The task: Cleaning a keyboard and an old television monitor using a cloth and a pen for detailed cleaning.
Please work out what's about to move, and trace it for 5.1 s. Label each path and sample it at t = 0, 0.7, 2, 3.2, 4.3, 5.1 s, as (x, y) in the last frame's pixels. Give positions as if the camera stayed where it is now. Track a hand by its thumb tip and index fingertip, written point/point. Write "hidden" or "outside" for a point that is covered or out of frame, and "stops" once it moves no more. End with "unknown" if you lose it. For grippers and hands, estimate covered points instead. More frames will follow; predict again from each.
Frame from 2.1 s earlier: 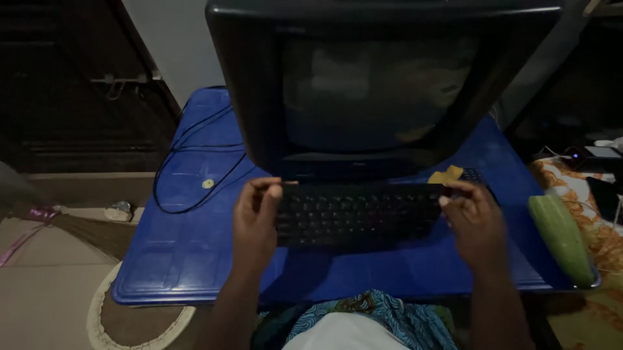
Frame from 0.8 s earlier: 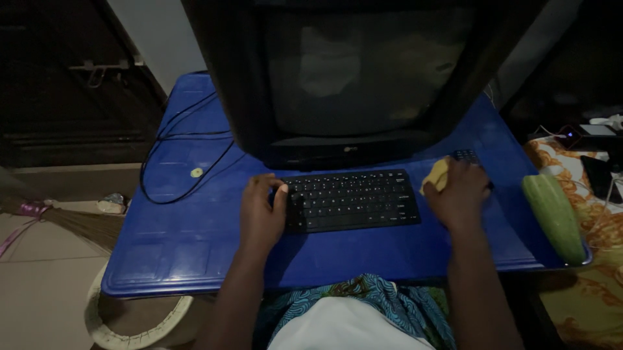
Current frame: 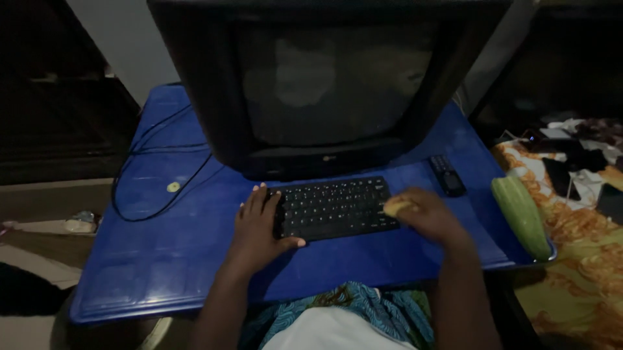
yellow cloth: (397, 207) (366, 201) (294, 223) (388, 193) (312, 221) (259, 194)
left hand: (304, 245)/(275, 192) (305, 242)/(278, 192) (252, 194)/(250, 197) (298, 242)/(266, 192) (262, 194)/(255, 187) (242, 189)/(246, 193)
right hand: (399, 214)/(392, 204) (371, 215)/(365, 200) (321, 223)/(309, 225) (400, 195)/(392, 185) (322, 240)/(321, 221) (283, 213)/(277, 194)

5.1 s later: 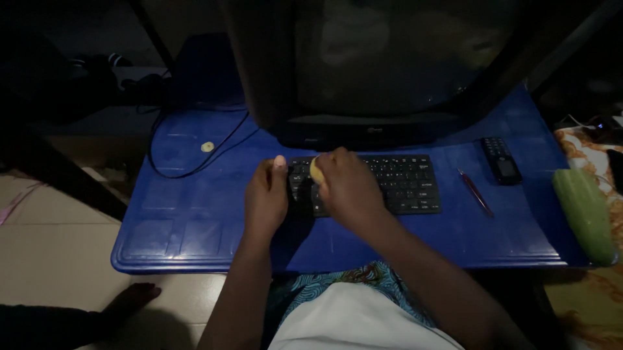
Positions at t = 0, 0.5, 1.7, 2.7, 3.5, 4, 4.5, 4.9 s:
yellow cloth: (317, 171) (361, 163) (413, 141) (415, 160) (437, 155) (450, 156) (449, 158) (449, 171)
left hand: (282, 158)/(282, 163) (294, 164)/(290, 164) (325, 205)/(305, 160) (330, 211)/(308, 166) (332, 219)/(315, 171) stops
right hand: (321, 190)/(317, 169) (360, 175)/(355, 159) (408, 148)/(409, 134) (414, 162)/(409, 151) (433, 155)/(423, 144) (445, 159)/(441, 144) (446, 155)/(445, 140) (444, 168)/(437, 158)

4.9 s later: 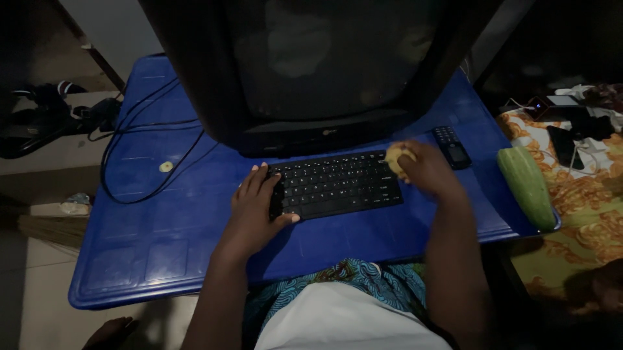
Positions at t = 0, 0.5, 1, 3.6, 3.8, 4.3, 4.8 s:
yellow cloth: (398, 159) (399, 174) (401, 193) stops
cut green cucumber: (527, 188) (527, 188) (527, 188) (448, 306) (458, 224) (514, 181) (503, 174)
right hand: (400, 158)/(393, 149) (403, 173)/(395, 164) (421, 181)/(426, 157) (490, 299)/(446, 307) (423, 249)/(460, 206) (491, 192)/(532, 185) (486, 182)/(506, 179)

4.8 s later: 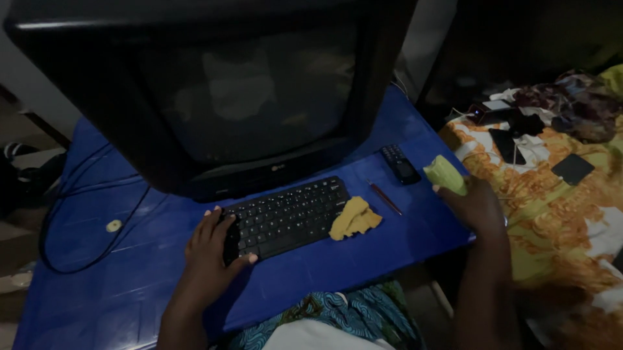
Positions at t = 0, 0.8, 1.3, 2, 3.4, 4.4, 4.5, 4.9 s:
yellow cloth: (355, 219) (349, 219) (337, 224) (294, 254) outside outside outside outside
left hand: (255, 257)/(231, 215) (259, 259)/(232, 217) (258, 260)/(230, 218) (259, 262)/(231, 220) (195, 35)/(186, 8) (212, 57)/(193, 14) stops
right hand: (436, 191)/(455, 185) (344, 222)/(363, 188) (333, 231)/(345, 210) (309, 250)/(302, 237) (290, 24)/outside (244, 6)/outside outside outside

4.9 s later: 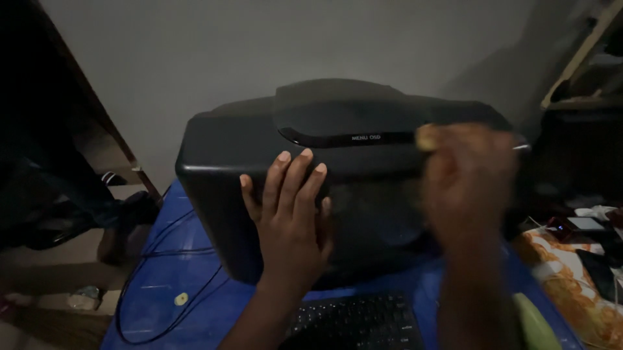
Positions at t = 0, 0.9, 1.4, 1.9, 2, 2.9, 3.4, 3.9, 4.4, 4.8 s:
yellow cloth: (426, 138) (372, 179) (554, 166) (539, 163) (509, 161) (358, 167) (294, 190) (238, 210) (188, 172) (206, 248)
left hand: (327, 201)/(319, 170) (318, 203)/(316, 173) (320, 202)/(317, 173) (303, 211)/(301, 178) (273, 201)/(271, 173) (213, 195)/(213, 173) (185, 189)/(185, 167) (188, 200)/(183, 167) (170, 202)/(182, 183) (164, 204)/(183, 186)
right hand: (444, 150)/(436, 135) (376, 210)/(376, 190) (540, 172)/(556, 166) (522, 186)/(545, 178) (491, 181)/(527, 165) (361, 188)/(359, 156) (258, 264)/(248, 240) (249, 238)/(227, 221) (208, 206)/(182, 178) (228, 270)/(213, 260)

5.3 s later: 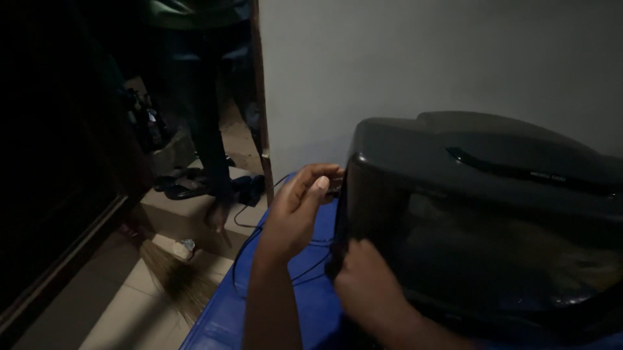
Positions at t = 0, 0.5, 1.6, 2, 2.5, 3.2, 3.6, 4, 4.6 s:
yellow cloth: hidden hidden (501, 210) (572, 223) outside outside outside outside outside
left hand: (324, 181)/(338, 172) (322, 173)/(333, 162) (444, 226)/(451, 193) (492, 249)/(505, 207) (530, 246)/(536, 204) outside outside outside outside
right hand: (345, 281)/(348, 279) (343, 239)/(343, 227) (517, 241)/(508, 213) (576, 262)/(598, 223) outside outside outside outside outside

